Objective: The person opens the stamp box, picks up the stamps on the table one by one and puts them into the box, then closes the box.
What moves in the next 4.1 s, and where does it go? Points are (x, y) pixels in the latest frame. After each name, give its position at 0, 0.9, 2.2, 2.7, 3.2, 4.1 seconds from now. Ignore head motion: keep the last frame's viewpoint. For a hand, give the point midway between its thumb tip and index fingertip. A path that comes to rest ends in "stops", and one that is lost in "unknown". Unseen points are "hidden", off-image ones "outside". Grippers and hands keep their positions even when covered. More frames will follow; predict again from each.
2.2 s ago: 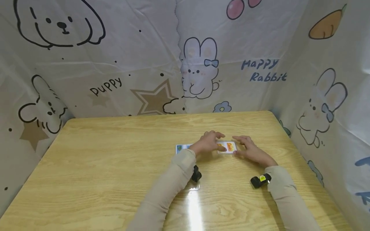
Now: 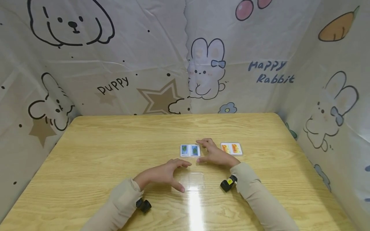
clear plastic box lid: (193, 182) (192, 182) (189, 151) stops
left hand: (188, 174) (187, 179) (183, 152) (186, 149) stops

